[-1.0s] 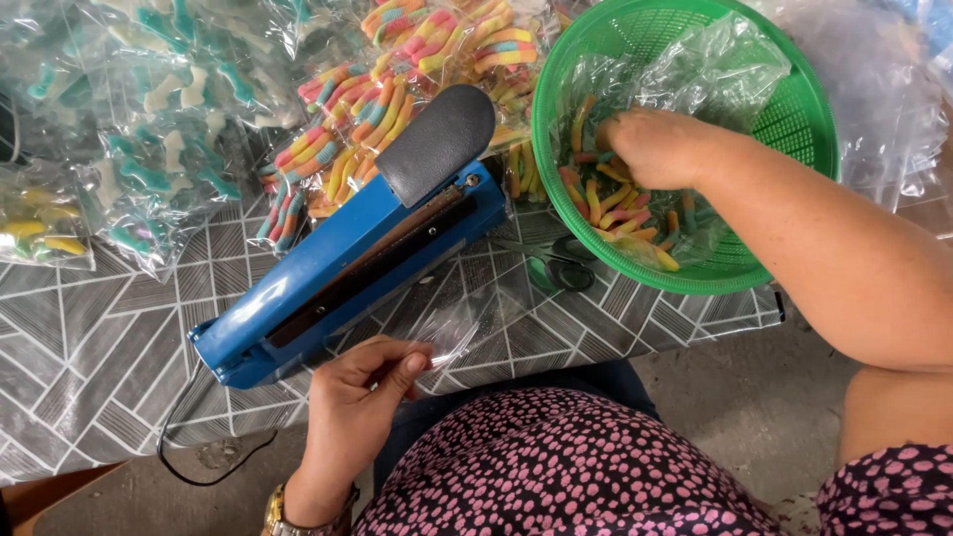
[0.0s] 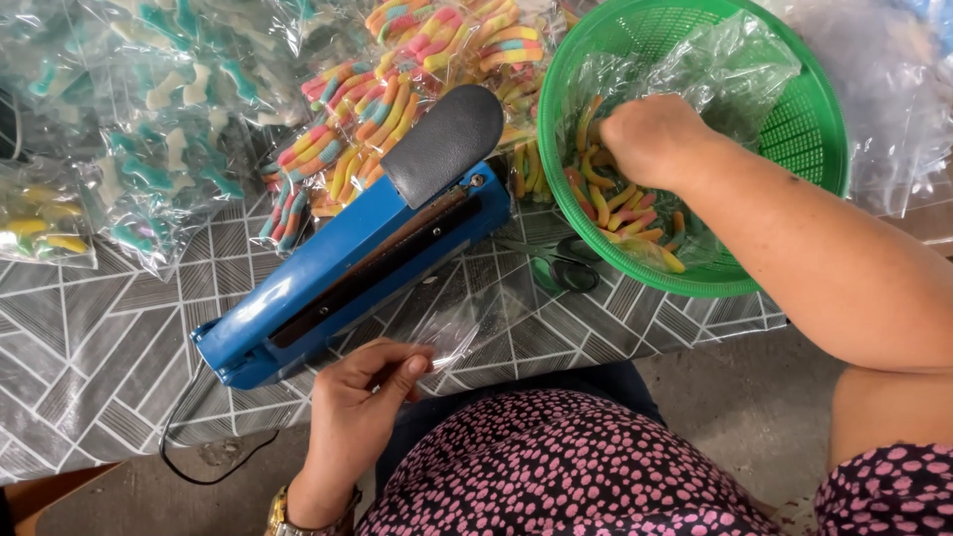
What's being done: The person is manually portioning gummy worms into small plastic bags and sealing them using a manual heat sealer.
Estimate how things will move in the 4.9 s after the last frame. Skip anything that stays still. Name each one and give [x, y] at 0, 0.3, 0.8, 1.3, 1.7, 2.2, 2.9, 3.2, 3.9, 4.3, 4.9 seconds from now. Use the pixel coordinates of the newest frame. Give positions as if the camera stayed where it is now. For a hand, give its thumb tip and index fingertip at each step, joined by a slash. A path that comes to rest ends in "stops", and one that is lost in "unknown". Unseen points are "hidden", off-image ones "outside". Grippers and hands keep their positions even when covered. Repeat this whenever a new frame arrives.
right hand: [652, 140]/[644, 164] [664, 142]/[643, 164] [665, 144]/[651, 162] [634, 155]/[636, 160] [648, 160]/[624, 152] [666, 143]/[624, 134] [657, 150]/[627, 152] [648, 163]/[606, 162] [657, 156]/[627, 153] [648, 161]/[626, 164] [609, 197]/[616, 166]

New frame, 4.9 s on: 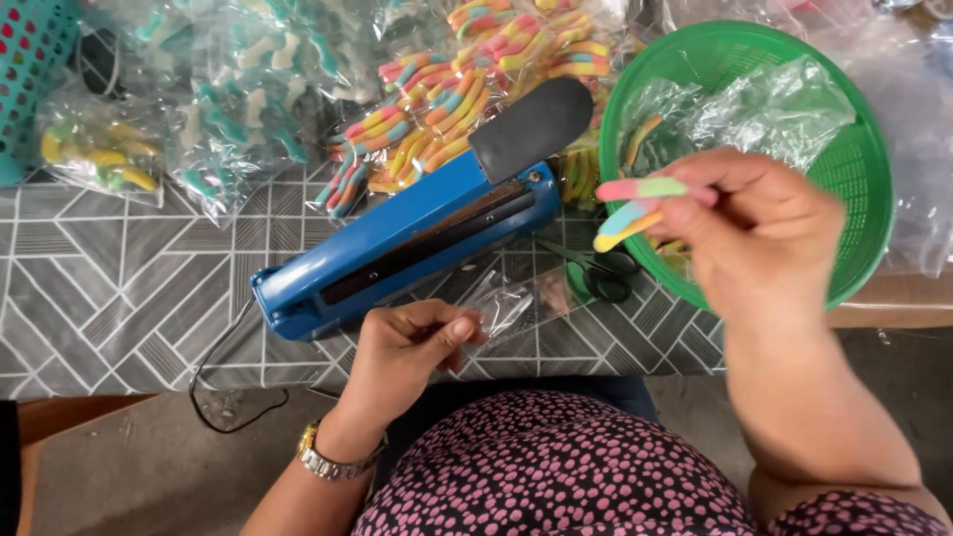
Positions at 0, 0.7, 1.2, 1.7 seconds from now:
small clear plastic bag: [515, 307] [499, 311] [486, 313] [487, 316]
small bunch of colorful gummy worms: [637, 207] [521, 255] [507, 285] [504, 296]
left hand: [466, 325]/[481, 324] [458, 330]/[474, 321] [453, 329]/[462, 313] [466, 336]/[466, 314]
right hand: [669, 201]/[683, 170] [546, 261]/[554, 234] [529, 299]/[536, 281] [513, 292]/[496, 273]

